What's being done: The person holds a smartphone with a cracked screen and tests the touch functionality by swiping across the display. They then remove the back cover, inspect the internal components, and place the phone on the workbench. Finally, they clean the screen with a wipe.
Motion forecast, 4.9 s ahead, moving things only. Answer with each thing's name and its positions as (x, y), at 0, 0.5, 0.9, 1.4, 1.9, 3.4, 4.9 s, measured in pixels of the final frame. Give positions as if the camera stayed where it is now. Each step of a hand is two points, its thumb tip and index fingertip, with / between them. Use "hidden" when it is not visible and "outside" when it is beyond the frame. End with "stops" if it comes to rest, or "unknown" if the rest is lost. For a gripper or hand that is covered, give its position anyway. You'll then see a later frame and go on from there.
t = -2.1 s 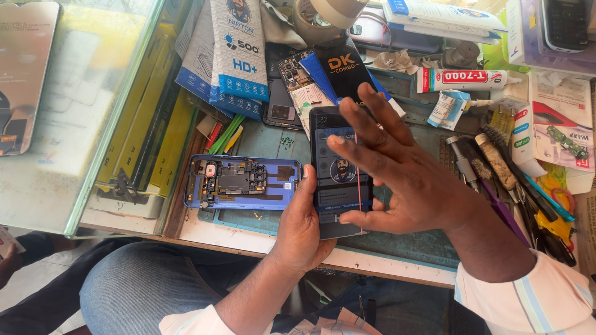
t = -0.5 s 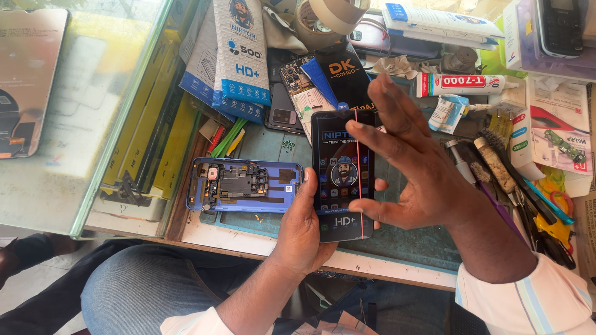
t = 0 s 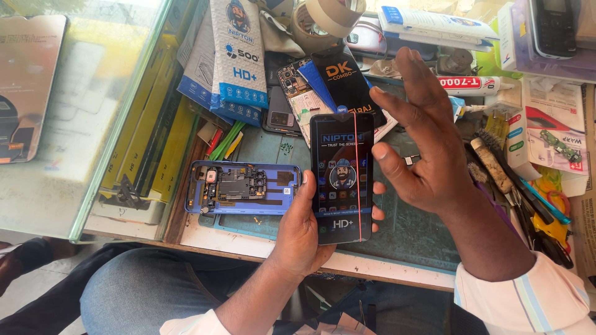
right hand: (372, 148)/(372, 98) (375, 141)/(372, 98) (373, 141)/(372, 95) (372, 143)/(374, 92) (367, 147)/(372, 91) (357, 203)/(358, 115) (381, 136)/(381, 95)

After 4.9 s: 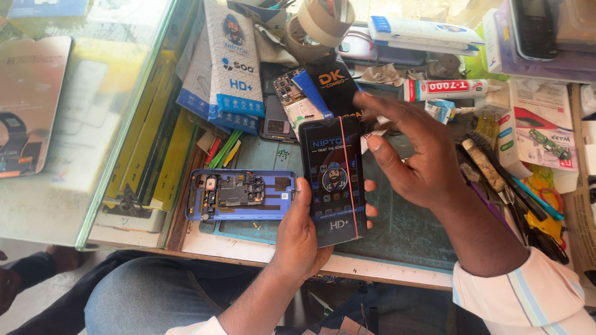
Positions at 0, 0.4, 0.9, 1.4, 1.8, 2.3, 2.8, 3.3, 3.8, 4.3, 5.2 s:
smartphone chassis with exposed circuit board: (332, 181) (333, 180) (398, 196) (391, 221) (383, 238) (358, 247) (357, 254) (372, 272) (381, 310) (350, 283) (337, 264)
black phone battery with orange tabs: hidden hidden hidden (377, 227) (364, 236) (346, 238) (346, 243) (362, 259) (375, 297) (343, 270) (329, 252)
red rubber band: (348, 178) (349, 178) (367, 196) (383, 213) (378, 230) (361, 237) (367, 246) (374, 249) (405, 334) (411, 309) (563, 209)
left hand: (297, 180)/(348, 168) (300, 179)/(350, 166) (383, 228)/(374, 170) (373, 269)/(327, 188) (340, 246)/(344, 234) (357, 258)/(358, 245) (357, 259)/(360, 247) (380, 284)/(384, 285) (388, 322)/(381, 325) (353, 286)/(355, 270) (334, 268)/(336, 255)
right hand: (369, 142)/(367, 102) (487, 47)/(468, 64) (426, 236)/(399, 200) (411, 236)/(409, 214) (409, 265)/(402, 243) (393, 280)/(388, 262) (417, 277)/(421, 261) (390, 278)/(396, 265) (389, 263)/(399, 259) (409, 279)/(407, 285) (568, 215)/(571, 211)

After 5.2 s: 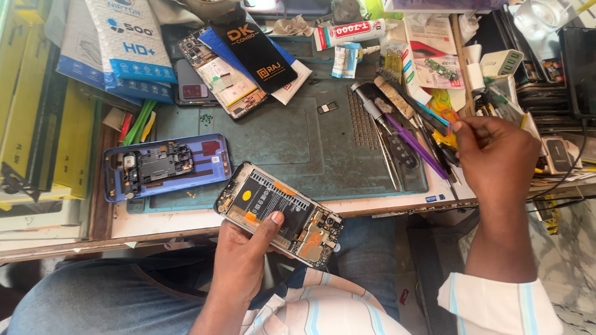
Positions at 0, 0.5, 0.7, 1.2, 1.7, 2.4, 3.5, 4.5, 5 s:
smartphone chassis with exposed circuit board: (278, 214) (283, 205) (284, 203) (302, 210) (309, 240) (303, 217) (308, 213) (297, 193) (296, 185)
black phone battery with orange tabs: (268, 205) (273, 198) (272, 199) (290, 213) (304, 251) (303, 230) (308, 226) (300, 206) (300, 198)
left hand: (276, 217)/(276, 206) (282, 210)/(282, 197) (283, 206)/(282, 196) (247, 249)/(292, 215) (299, 247)/(310, 230) (298, 224)/(302, 204) (304, 223)/(303, 214) (302, 189)/(293, 165) (303, 183)/(287, 150)
right hand: (458, 124)/(459, 121) (354, 214)/(341, 207) (323, 231)/(316, 216) (345, 211)/(335, 200) (339, 206)/(326, 197) (335, 197)/(332, 164) (326, 197)/(330, 187) (319, 202)/(325, 179) (311, 170)/(312, 148)

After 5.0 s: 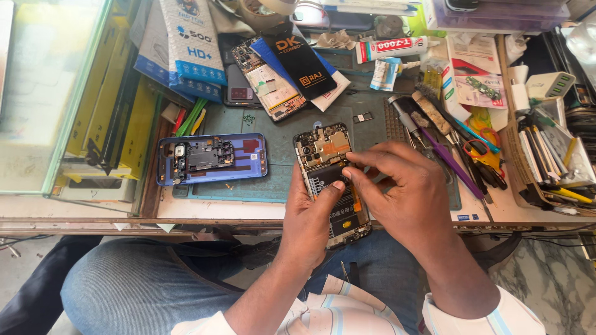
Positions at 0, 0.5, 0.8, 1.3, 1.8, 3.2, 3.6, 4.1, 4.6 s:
smartphone chassis with exposed circuit board: (332, 186) (335, 190) (332, 189) (331, 188) (338, 196) stops
black phone battery with orange tabs: (335, 199) (337, 203) (337, 204) (341, 209) (184, 45) (56, 65) stops
left hand: (339, 185)/(326, 153) (348, 194)/(340, 162) (345, 186)/(343, 166) (289, 178)/(340, 168) (334, 179)/(345, 167) (325, 181)/(352, 183) (323, 179)/(350, 179) (321, 179)/(350, 173) (320, 177)/(351, 174)
right hand: (349, 173)/(353, 152) (353, 173)/(353, 168) (355, 173)/(355, 168) (361, 193)/(369, 161) (219, 14)/(217, 1) (350, 184)/(353, 170) (349, 181)/(351, 167) (354, 192)/(353, 180) (376, 220)/(363, 208)

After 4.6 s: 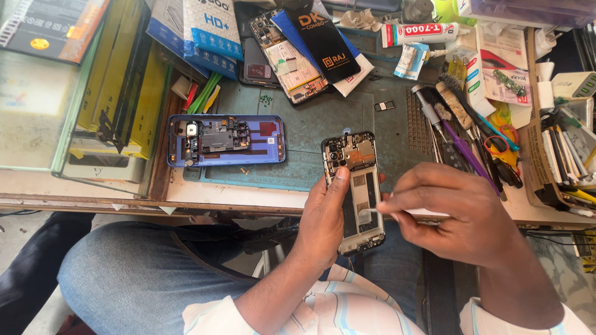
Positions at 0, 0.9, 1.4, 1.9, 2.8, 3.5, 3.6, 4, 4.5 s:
smartphone chassis with exposed circuit board: (354, 193) (344, 186) (339, 183) (339, 181) (349, 184) (376, 168) (380, 159) (387, 153) (394, 161)
left hand: (339, 169)/(369, 167) (342, 169)/(361, 163) (335, 164)/(347, 156) (334, 163)/(347, 155) (342, 165)/(360, 159) (399, 149)/(366, 123) (422, 160)/(360, 104) (416, 161)/(376, 92) (436, 174)/(390, 96)
right hand: (397, 216)/(387, 204) (385, 238)/(381, 224) (381, 237)/(376, 222) (381, 237)/(376, 219) (393, 217)/(392, 200) (394, 193)/(386, 172) (392, 187)/(388, 167) (395, 181)/(390, 157) (406, 184)/(382, 158)

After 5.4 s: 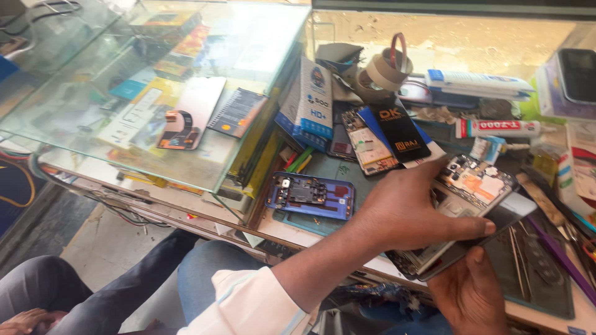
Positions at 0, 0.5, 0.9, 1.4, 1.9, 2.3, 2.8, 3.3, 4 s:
smartphone chassis with exposed circuit board: (450, 216) (430, 202) (425, 184) (418, 187) (396, 168) (381, 202) (413, 212) (418, 219) (413, 208)
phone display panel with flex cable: (484, 233) (475, 224) (473, 221) (483, 222) (515, 231) (554, 236) (492, 154) (464, 70) (456, 78)
left hand: (488, 233)/(446, 168) (469, 213)/(425, 147) (465, 189)/(430, 135) (461, 193)/(428, 137) (435, 173)/(400, 118) (410, 209)/(376, 153) (424, 243)/(418, 183) (423, 246)/(446, 193) (421, 237)/(443, 189)
right hand: (480, 250)/(464, 218) (476, 246)/(462, 211) (476, 246)/(459, 205) (488, 243)/(473, 206) (517, 256)/(501, 216) (594, 258)/(541, 214) (513, 168)/(494, 154) (467, 73)/(463, 76) (472, 73)/(469, 81)

